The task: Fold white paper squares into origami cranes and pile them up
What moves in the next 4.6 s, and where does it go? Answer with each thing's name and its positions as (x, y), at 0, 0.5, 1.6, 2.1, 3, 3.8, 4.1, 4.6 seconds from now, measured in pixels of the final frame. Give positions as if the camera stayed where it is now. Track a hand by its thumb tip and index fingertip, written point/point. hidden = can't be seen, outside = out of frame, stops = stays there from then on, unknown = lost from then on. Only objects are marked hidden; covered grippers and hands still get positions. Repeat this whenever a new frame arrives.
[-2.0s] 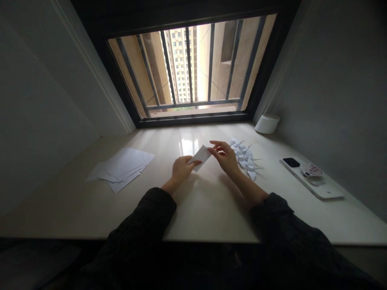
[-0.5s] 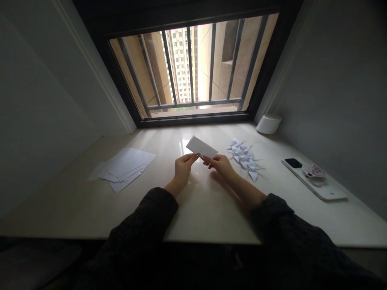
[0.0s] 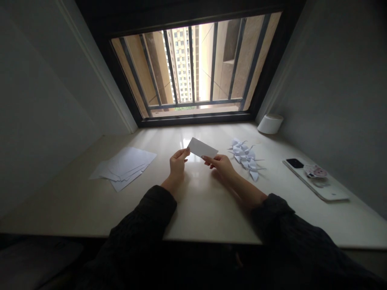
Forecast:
left hand: (189, 148)/(189, 151) (181, 146)/(183, 153) (198, 154)/(199, 150) (194, 149)/(194, 152) (189, 147)/(189, 149) (193, 148)/(190, 154) (194, 151)/(187, 148) (198, 153)/(191, 143)
right hand: (203, 157)/(205, 162) (204, 157)/(205, 162) (204, 156)/(207, 164) (207, 153)/(203, 149) (213, 149)/(212, 153) (214, 147)/(216, 153) (213, 149)/(217, 150) (208, 153)/(212, 151)

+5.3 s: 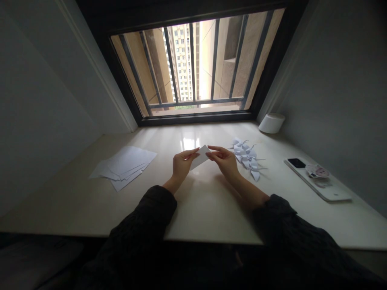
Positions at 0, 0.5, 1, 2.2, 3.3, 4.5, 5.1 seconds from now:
white paper square: (200, 156) (200, 157) (200, 154) (202, 155) (204, 156) (204, 149) (203, 149)
left hand: (199, 154)/(198, 148) (199, 154)/(197, 148) (199, 153)/(197, 148) (201, 153)/(200, 150) (204, 161)/(201, 166) (201, 156)/(199, 154) (196, 150)/(195, 153)
right hand: (208, 154)/(208, 147) (207, 154)/(208, 147) (204, 158)/(204, 155) (206, 155)/(205, 158) (215, 148)/(214, 155) (207, 154)/(207, 158) (204, 156)/(205, 160)

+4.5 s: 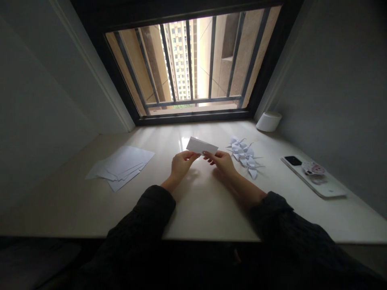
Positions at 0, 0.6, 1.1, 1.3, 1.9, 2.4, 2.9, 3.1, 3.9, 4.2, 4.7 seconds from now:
left hand: (199, 155)/(197, 153) (193, 149)/(193, 152) (188, 146)/(190, 152) (188, 146)/(190, 150) (187, 147)/(183, 156) (185, 146)/(183, 155) (183, 147)/(184, 155) (180, 147)/(181, 147) (195, 151)/(194, 148) (197, 154)/(193, 153) (198, 154)/(194, 153)
right hand: (205, 153)/(205, 156) (201, 155)/(202, 159) (201, 154)/(202, 160) (201, 154)/(202, 160) (200, 155)/(201, 160) (200, 156)/(201, 161) (197, 158)/(199, 163) (199, 157)/(200, 162) (201, 155)/(201, 157) (204, 151)/(205, 157) (204, 151)/(206, 157)

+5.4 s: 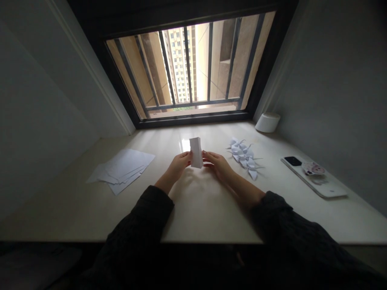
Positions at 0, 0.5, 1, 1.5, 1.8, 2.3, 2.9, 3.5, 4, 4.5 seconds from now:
left hand: (193, 150)/(197, 154) (192, 151)/(192, 156) (189, 150)/(191, 155) (189, 149)/(191, 155) (189, 150)/(189, 153) (194, 153)/(192, 154) (196, 155)/(195, 156) (194, 157)/(193, 156) (197, 157)/(195, 155) (201, 163)/(202, 157)
right hand: (204, 152)/(200, 156) (213, 147)/(212, 153) (209, 149)/(208, 154) (211, 150)/(211, 147) (211, 148)/(211, 146) (208, 151)/(211, 144) (203, 156)/(205, 148) (208, 152)/(210, 146) (202, 157)/(205, 147) (203, 155)/(208, 144)

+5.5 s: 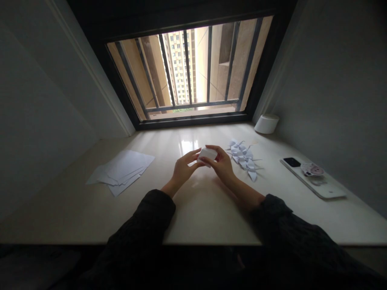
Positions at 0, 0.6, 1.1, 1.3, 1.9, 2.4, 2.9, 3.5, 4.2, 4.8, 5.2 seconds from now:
white paper square: (206, 155) (204, 159) (200, 156) (199, 158) (200, 160) (197, 156) (201, 156) (202, 157) (201, 157) (202, 162) (203, 164)
left hand: (205, 163)/(202, 149) (199, 156)/(200, 154) (193, 153)/(195, 152) (193, 153)/(195, 150) (194, 153)/(196, 152) (192, 152)/(192, 151) (199, 156)/(198, 153) (199, 156)/(199, 154) (198, 155)/(198, 153) (200, 157)/(200, 155) (201, 158)/(201, 157)
right hand: (202, 158)/(206, 148) (199, 162)/(200, 153) (198, 164)/(203, 146) (197, 166)/(199, 151) (197, 166)/(196, 151) (201, 160)/(200, 157) (205, 155)/(207, 150) (206, 154)/(205, 150) (202, 157)/(202, 152) (203, 156)/(202, 152) (203, 156)/(203, 156)

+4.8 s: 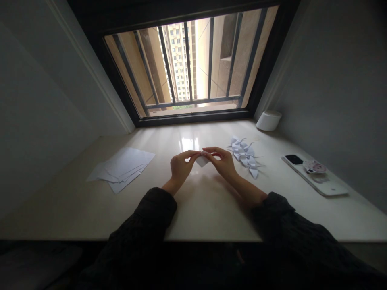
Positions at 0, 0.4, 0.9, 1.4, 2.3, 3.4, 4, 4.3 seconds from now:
right hand: (203, 154)/(203, 150) (204, 154)/(203, 154) (204, 153)/(204, 154) (206, 152)/(205, 153) (203, 157)/(203, 158) (209, 150)/(205, 156) stops

